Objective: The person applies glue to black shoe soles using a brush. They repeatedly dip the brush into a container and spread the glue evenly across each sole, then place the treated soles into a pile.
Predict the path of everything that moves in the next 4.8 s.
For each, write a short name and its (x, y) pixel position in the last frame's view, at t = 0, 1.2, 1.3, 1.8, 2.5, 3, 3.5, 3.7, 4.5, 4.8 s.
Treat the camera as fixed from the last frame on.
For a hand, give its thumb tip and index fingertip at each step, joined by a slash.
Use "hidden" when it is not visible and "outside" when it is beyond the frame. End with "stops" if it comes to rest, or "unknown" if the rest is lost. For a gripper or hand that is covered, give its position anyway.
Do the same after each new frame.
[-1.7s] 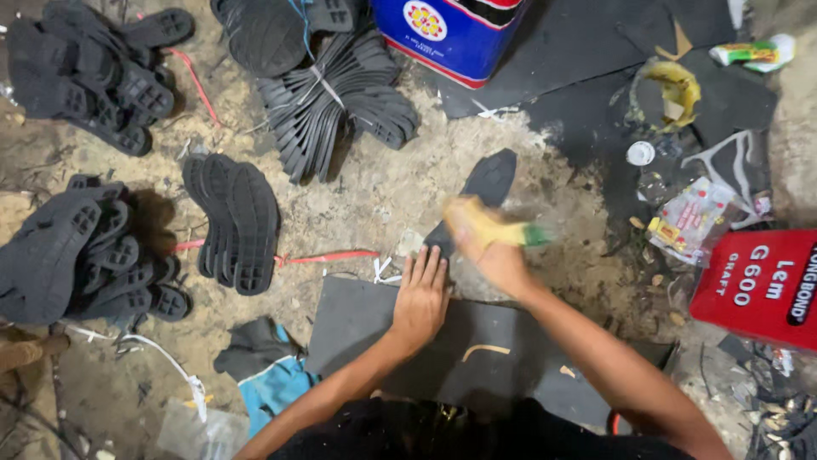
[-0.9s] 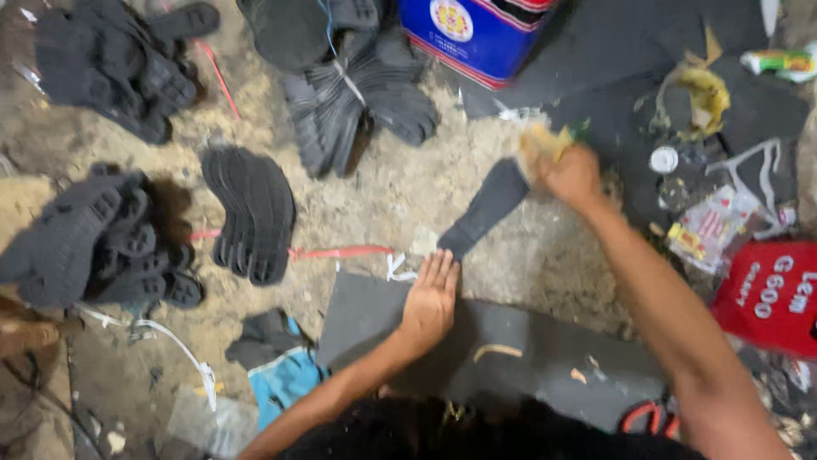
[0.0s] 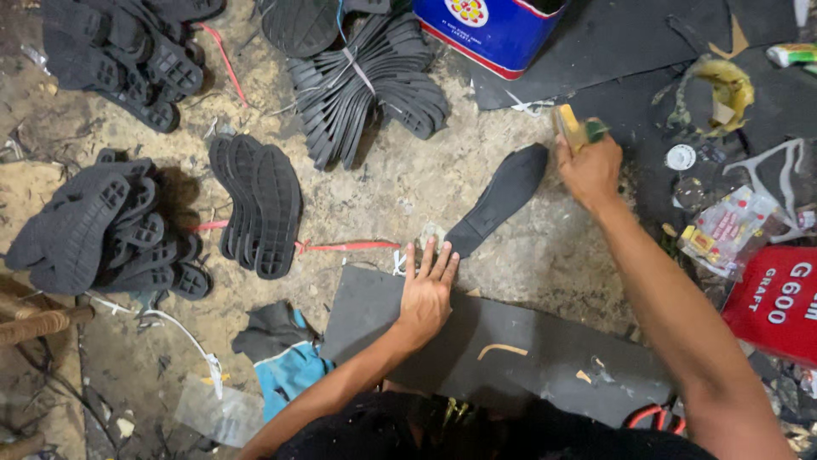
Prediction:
wide wooden brush with green tip: (577, 130) (721, 363) (763, 324) (797, 254) (568, 343) (670, 251) (500, 220) (545, 153) (558, 156) (536, 149)
black shoe sole: (498, 201) (179, 68) (75, 39) stops
black shoe sole: (277, 211) (277, 211) (277, 211) (296, 203) (470, 256) (498, 197) (496, 191) (491, 200) stops
left hand: (444, 292)/(453, 255) (189, 134)/(208, 123) (175, 133)/(169, 112) (324, 236)/(295, 213) (462, 278)/(466, 259) (465, 234)/(472, 198) (447, 272)/(459, 245) (448, 281)/(456, 250) stops
right hand: (542, 149)/(551, 145) (737, 326)/(720, 311) (765, 313)/(744, 296) (801, 270)/(764, 258) (565, 358)/(559, 348) (623, 265)/(641, 264) (484, 223)/(489, 208) (513, 180)/(517, 159) (533, 176)/(532, 175) (508, 180)/(504, 162)

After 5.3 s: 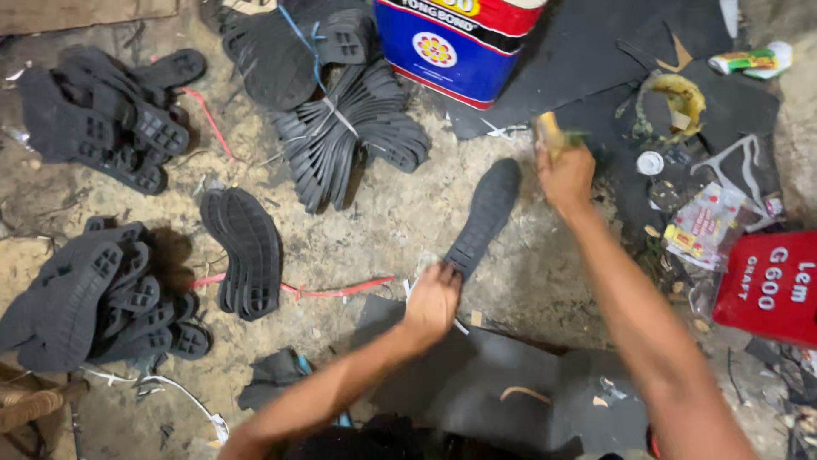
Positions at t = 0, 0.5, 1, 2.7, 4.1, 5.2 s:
wide wooden brush with green tip: (554, 135) (618, 252) (521, 245) (663, 229) (662, 227) (598, 192)
black shoe sole: (485, 220) (490, 218) (475, 215) (313, 107) (450, 233) (495, 210)
left hand: (453, 288)/(454, 271) (520, 185)/(507, 170) (448, 300)/(451, 266) (317, 165)/(307, 145) (431, 277)/(452, 253) (473, 275)/(469, 239)
right hand: (529, 140)/(540, 140) (594, 233)/(601, 229) (494, 245)/(504, 233) (636, 212)/(655, 202) (637, 211)/(655, 197) (563, 180)/(569, 175)

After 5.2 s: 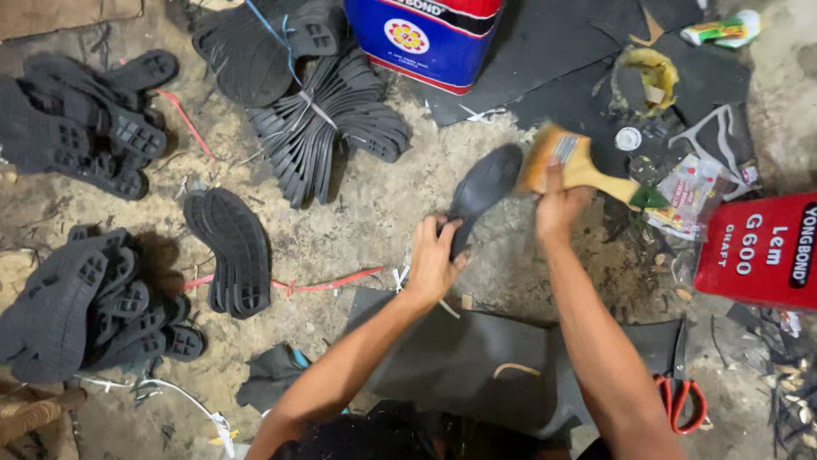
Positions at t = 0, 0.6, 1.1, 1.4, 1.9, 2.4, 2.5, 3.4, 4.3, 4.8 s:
wide wooden brush with green tip: (581, 170) (482, 170) (522, 140) (461, 226) (568, 118) (498, 226) (488, 214) (540, 179) (537, 180) (559, 193)
black shoe sole: (481, 194) (467, 199) (472, 195) (475, 193) (474, 194) (470, 189) (465, 190) (85, 83) stops
black shoe sole: hidden hidden hidden hidden (244, 249) (244, 249) (244, 249) (250, 234) (254, 230) (429, 222)
left hand: (463, 260)/(457, 225) (447, 282)/(447, 254) (445, 284)/(444, 266) (446, 289)/(443, 279) (453, 271)/(447, 251) (442, 240)/(440, 224) (439, 243)/(440, 230) (288, 274)/(249, 251) (278, 276)/(265, 251) (412, 229)/(410, 215)
right hand: (546, 160)/(552, 155) (474, 186)/(479, 175) (514, 138)/(525, 130) (457, 215)/(464, 191) (550, 131)/(552, 131) (484, 216)/(496, 195) (473, 215)/(483, 196) (510, 178)/(513, 177) (508, 180)/(511, 180) (532, 193)/(540, 191)

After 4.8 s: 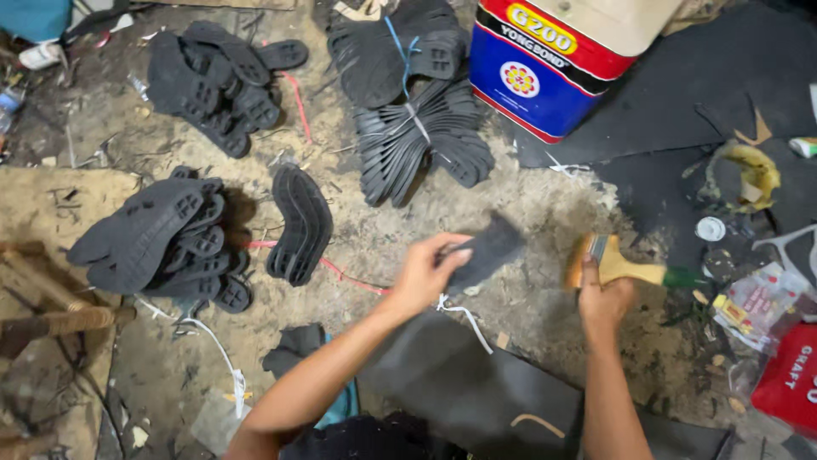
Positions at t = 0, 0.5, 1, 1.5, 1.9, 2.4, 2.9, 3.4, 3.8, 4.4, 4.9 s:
wide wooden brush with green tip: (615, 264) (610, 279) (578, 210) (573, 177) (598, 175) (638, 202) (666, 316) (506, 279) (498, 282) (588, 196) (732, 219)
black shoe sole: (483, 253) (522, 251) (512, 238) (515, 238) (517, 238) (524, 233) (558, 217) (516, 246) (518, 245) (514, 250) (517, 241)
left hand: (462, 255)/(464, 242) (477, 266)/(486, 258) (469, 328)/(474, 302) (475, 325)/(475, 309) (477, 326)/(475, 311) (500, 277)/(497, 269) (552, 227)/(543, 210) (470, 325)/(478, 292) (472, 327)/(478, 296) (475, 319)/(477, 295) (492, 287)/(475, 237)
right hand: (587, 256)/(595, 257) (587, 264)/(590, 262) (542, 236)/(540, 227) (545, 198)/(556, 197) (558, 199)/(570, 201) (605, 193)/(617, 192) (637, 295)/(648, 291) (512, 268)/(522, 255) (507, 266)/(504, 250) (571, 206)/(571, 206) (670, 231)/(677, 216)

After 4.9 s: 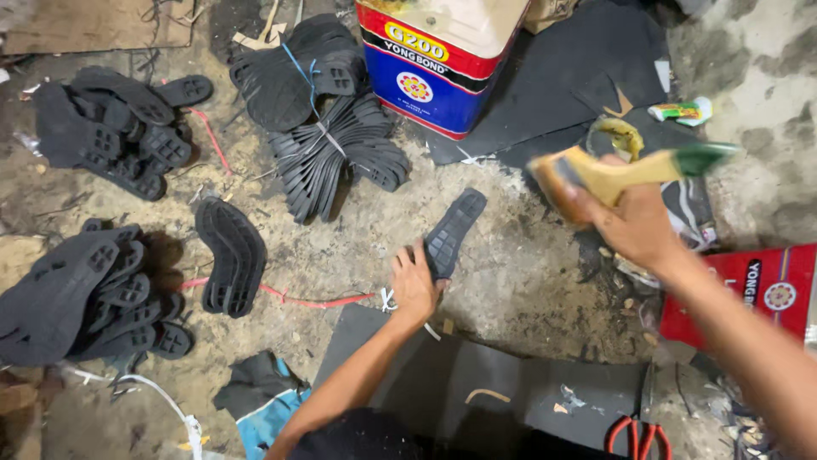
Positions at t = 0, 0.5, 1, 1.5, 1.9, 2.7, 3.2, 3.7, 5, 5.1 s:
wide wooden brush with green tip: (613, 179) (644, 203) (658, 198) (666, 195) (656, 200) (568, 203) (489, 202) (526, 161) (555, 215) (571, 213)
black shoe sole: (452, 233) (309, 176) (443, 279) (97, 306) (437, 256) (478, 216) (460, 233) (468, 231) (472, 222) (476, 218)
left hand: (440, 280)/(415, 236) (318, 204)/(300, 204) (433, 295)/(437, 277) (276, 271)/(226, 259) (428, 287)/(437, 266) (457, 279)/(451, 238) (444, 317)/(441, 282) (443, 318)/(442, 283) (457, 272)/(454, 248) (449, 254)/(446, 237)
right hand: (569, 198)/(573, 184) (610, 197)/(617, 182) (632, 188)/(636, 171) (640, 188)/(642, 171) (626, 192)/(632, 175) (541, 197)/(539, 195) (479, 222)/(485, 218) (499, 175)/(513, 173) (526, 216)/(530, 212) (540, 213)/(543, 213)

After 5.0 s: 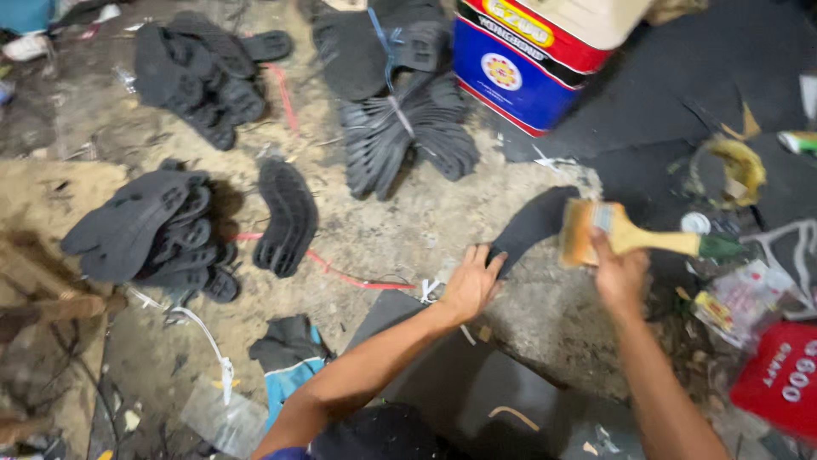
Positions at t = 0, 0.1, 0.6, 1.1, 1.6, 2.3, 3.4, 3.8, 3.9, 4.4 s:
wide wooden brush with green tip: (625, 238) (646, 240) (657, 240) (610, 255) (590, 271) (537, 212) (506, 258) (611, 208) (613, 242) (675, 261)
black shoe sole: (530, 227) (536, 224) (194, 36) (192, 50) stops
black shoe sole: (292, 217) (292, 217) (292, 217) (387, 252) (529, 240) (520, 243) (528, 235) (539, 226) (531, 239) (559, 221)
left hand: (501, 276)/(504, 250) (497, 256)/(498, 238) (197, 79)/(212, 87) (379, 229)/(370, 205) (477, 295)/(485, 268) (475, 326)/(481, 295) (476, 325)/(481, 294) (521, 259)/(514, 241) (543, 231)/(534, 196) (526, 245)/(514, 215)
right hand: (592, 232)/(597, 229) (609, 233)/(612, 232) (618, 233)/(621, 226) (583, 260)/(594, 255) (555, 269)/(565, 267) (531, 213)/(538, 198) (518, 253)/(515, 244) (584, 202)/(597, 195) (584, 231)/(596, 222) (639, 244)/(655, 239)

